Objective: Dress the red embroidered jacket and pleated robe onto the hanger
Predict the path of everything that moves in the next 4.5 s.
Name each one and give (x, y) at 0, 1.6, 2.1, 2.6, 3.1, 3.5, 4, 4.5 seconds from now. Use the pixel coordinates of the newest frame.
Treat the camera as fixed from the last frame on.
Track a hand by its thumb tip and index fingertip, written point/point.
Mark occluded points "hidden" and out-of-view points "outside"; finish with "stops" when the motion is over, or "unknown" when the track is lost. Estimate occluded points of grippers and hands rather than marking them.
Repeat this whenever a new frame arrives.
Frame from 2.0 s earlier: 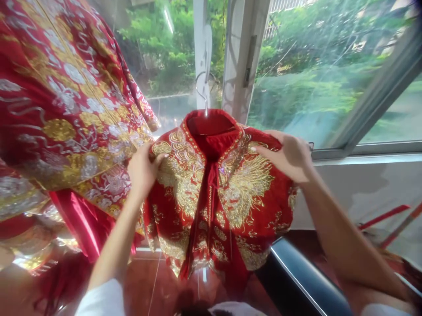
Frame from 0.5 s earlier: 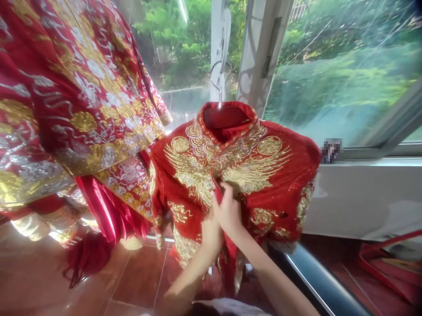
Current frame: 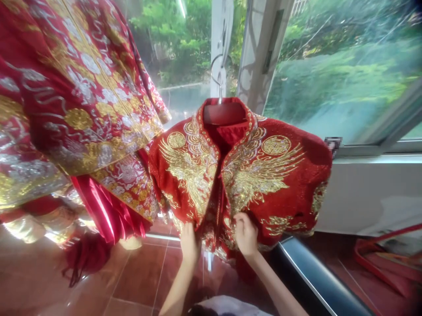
red jacket with gold embroidery: (228, 180) (227, 172) (225, 169) (223, 164) stops
left hand: (193, 237)/(198, 226) (189, 233)/(192, 238) unknown
right hand: (241, 222)/(234, 221) (247, 245)/(262, 242) (242, 250)/(242, 248) (233, 253)/(235, 245) (233, 252)/(232, 240) (231, 252)/(233, 238) (230, 248)/(234, 236) (227, 263)/(230, 267)

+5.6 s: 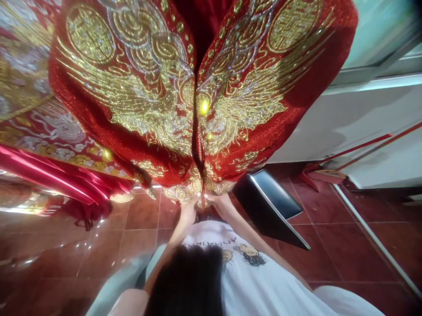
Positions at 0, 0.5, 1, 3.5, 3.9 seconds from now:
red jacket with gold embroidery: (198, 105) (197, 106) (195, 103) (203, 111) (206, 111)
right hand: (204, 196)/(207, 184) (204, 199)/(208, 187) (204, 194)/(207, 188) (190, 183)/(188, 187) (191, 190)/(199, 197)

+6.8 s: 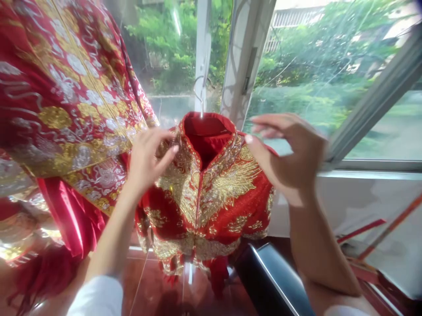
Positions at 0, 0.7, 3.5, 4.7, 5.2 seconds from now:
red jacket with gold embroidery: (203, 191) (202, 190) (264, 284) hidden (266, 291)
red pleated robe: (210, 149) (210, 149) (210, 149) (210, 149) (203, 193)
left hand: (178, 153)/(177, 146) (169, 132)/(157, 143) (152, 169)/(156, 165) unknown
right hand: (246, 146)/(246, 129) (238, 133)/(242, 137) unknown

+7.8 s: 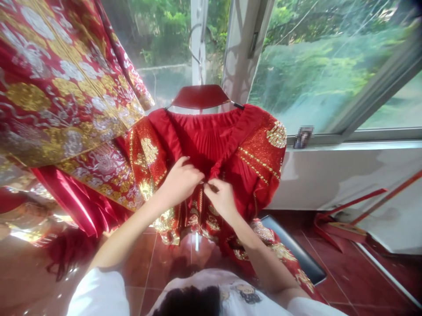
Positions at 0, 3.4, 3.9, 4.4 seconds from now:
red pleated robe: (206, 176) (175, 234) (167, 245) (195, 217)
red and black hanger: (200, 97) (200, 97) (182, 97) (198, 99)
left hand: (198, 178)/(198, 183) (117, 214)/(127, 204) unknown
right hand: (204, 185)/(206, 191) (221, 163)/(215, 172) (225, 169)/(219, 175) (293, 127)/(298, 148)

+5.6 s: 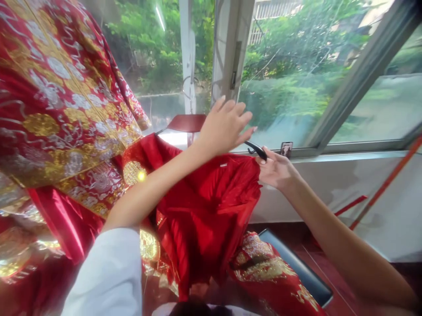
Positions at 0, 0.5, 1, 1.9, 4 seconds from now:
red pleated robe: (198, 219) (206, 204) (205, 193) (205, 206) (202, 192)
red and black hanger: (188, 123) (188, 125) (186, 122) (178, 122) (177, 120)
left hand: (248, 132)/(239, 128) (239, 128)/(233, 134) (235, 115)/(245, 104) (215, 116)/(214, 128) (217, 111)/(216, 118)
right hand: (259, 146)/(266, 162) (268, 150)/(260, 135) (238, 160)/(230, 163) (230, 154)/(216, 153) (258, 133)/(256, 134)

